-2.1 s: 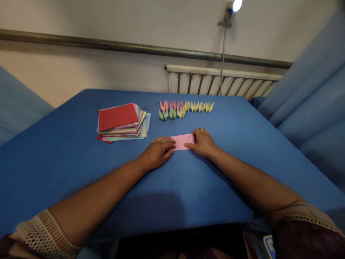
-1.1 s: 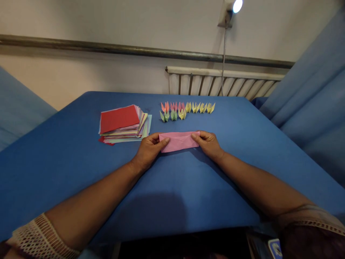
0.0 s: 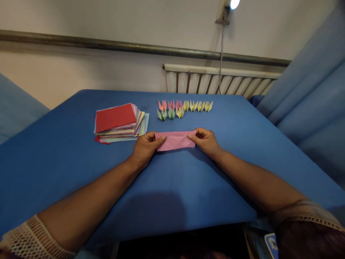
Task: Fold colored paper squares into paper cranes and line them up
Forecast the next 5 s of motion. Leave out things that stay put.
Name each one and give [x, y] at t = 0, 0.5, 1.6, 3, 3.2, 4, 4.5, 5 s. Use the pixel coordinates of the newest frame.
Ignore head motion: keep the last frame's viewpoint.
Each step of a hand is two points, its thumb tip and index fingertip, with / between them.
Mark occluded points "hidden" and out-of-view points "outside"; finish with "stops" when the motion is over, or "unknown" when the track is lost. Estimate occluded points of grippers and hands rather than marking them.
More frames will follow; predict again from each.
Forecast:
pink paper square: [175, 141] [175, 141] [178, 147] [178, 146] [176, 146] [178, 147] stops
left hand: [168, 137]/[164, 140] [167, 137]/[165, 139] [169, 144]/[171, 131] [175, 163]/[179, 146] [178, 172]/[178, 152] [171, 156]/[168, 156] [172, 154]/[177, 144] [172, 153]/[175, 142]
right hand: [188, 136]/[193, 140] [189, 135]/[194, 140] [190, 141]/[191, 143] [179, 153]/[184, 152] [179, 153]/[184, 151] [193, 140]/[194, 136] [186, 145]/[187, 141] [186, 146]/[184, 135]

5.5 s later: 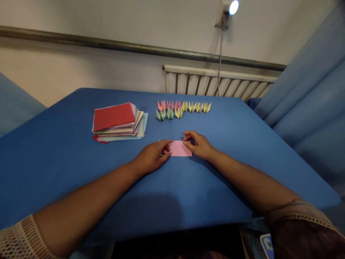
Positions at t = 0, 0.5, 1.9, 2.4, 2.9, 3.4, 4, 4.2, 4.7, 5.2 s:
pink paper square: [177, 148] [177, 148] [177, 143] [175, 138] [173, 139] [174, 139] [179, 136] [177, 135] [173, 139] [175, 139]
left hand: [170, 154]/[174, 143] [171, 154]/[174, 140] [164, 149]/[171, 146] [166, 144]/[166, 142] [165, 143]/[163, 130] [180, 180]/[174, 154] [185, 157]/[181, 136] [182, 159]/[176, 138] [175, 167]/[169, 144] [168, 163]/[160, 153]
right hand: [185, 143]/[184, 134] [185, 142]/[183, 135] [193, 146]/[184, 145] [186, 141]/[187, 141] [175, 158]/[172, 142] [176, 162]/[173, 145] [178, 158]/[171, 145] [177, 156]/[172, 143] [178, 156]/[178, 141] [190, 146]/[192, 148]

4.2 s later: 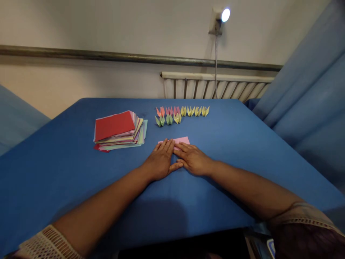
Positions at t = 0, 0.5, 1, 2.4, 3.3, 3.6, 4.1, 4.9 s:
pink paper square: [177, 141] [174, 145] [175, 145] [175, 146] [169, 138] [171, 142] stops
left hand: [183, 164]/[176, 143] [176, 173]/[169, 150] [169, 169]/[161, 160] [169, 149]/[159, 129] [165, 141]/[164, 139] [169, 145]/[166, 147] [171, 147]/[170, 143] [170, 147]/[163, 147]
right hand: [178, 162]/[172, 149] [179, 162]/[178, 147] [191, 151]/[193, 152] [182, 147]/[183, 142] [180, 139]/[183, 142] [177, 142]/[180, 144] [173, 147]/[175, 148] [175, 148]/[171, 143]

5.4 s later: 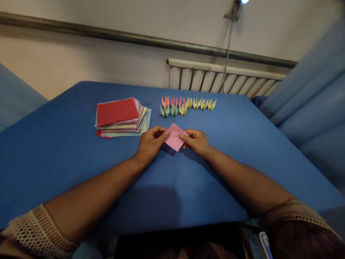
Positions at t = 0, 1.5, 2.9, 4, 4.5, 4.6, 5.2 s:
pink paper square: [175, 137] [179, 135] [179, 142] [179, 142] [178, 144] [178, 145] [180, 143]
left hand: [172, 133]/[169, 135] [174, 143]/[178, 132] [175, 145]/[173, 144] [177, 145]/[171, 138] [175, 148]/[174, 133] [175, 146]/[175, 129] [178, 143]/[171, 125]
right hand: [179, 135]/[180, 141] [182, 132]/[185, 130] [189, 148]/[184, 146] [189, 152]/[188, 152] [188, 150]/[185, 150] [187, 150]/[184, 148] [186, 141]/[190, 141]

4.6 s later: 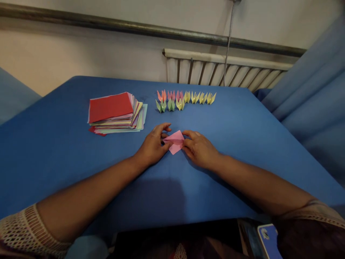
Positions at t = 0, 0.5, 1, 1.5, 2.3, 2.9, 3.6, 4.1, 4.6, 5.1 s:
pink paper square: [175, 142] [176, 140] [180, 151] [181, 139] stops
left hand: [171, 143]/[171, 125] [174, 140]/[167, 121] [180, 146]/[177, 131] [174, 140]/[177, 129] [177, 148]/[179, 145] [176, 144]/[176, 145] [173, 145]/[180, 141] [170, 148]/[174, 147] [179, 153]/[184, 150] [175, 149]/[180, 148]
right hand: [183, 147]/[181, 145] [182, 138]/[187, 137] [178, 144]/[183, 137] [183, 136]/[185, 132] [188, 146]/[187, 144] [187, 142]/[189, 143] [186, 143]/[181, 142] [187, 142]/[181, 141] [187, 143]/[181, 139] [186, 152]/[180, 146]

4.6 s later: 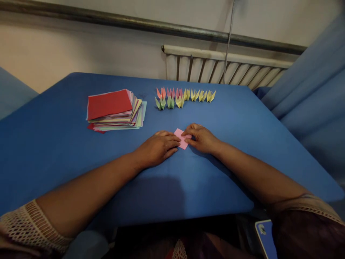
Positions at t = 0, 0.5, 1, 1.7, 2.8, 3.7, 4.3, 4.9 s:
left hand: [178, 150]/[183, 147] [174, 146]/[179, 145] [175, 147]/[179, 144] [175, 142]/[176, 143] [176, 138]/[172, 140] [171, 139]/[176, 138] [170, 141]/[179, 140] [170, 141]/[178, 139]
right hand: [186, 140]/[180, 137] [185, 150]/[179, 143] [180, 145]/[180, 143] [181, 141]/[182, 142] [183, 138]/[185, 140] unknown

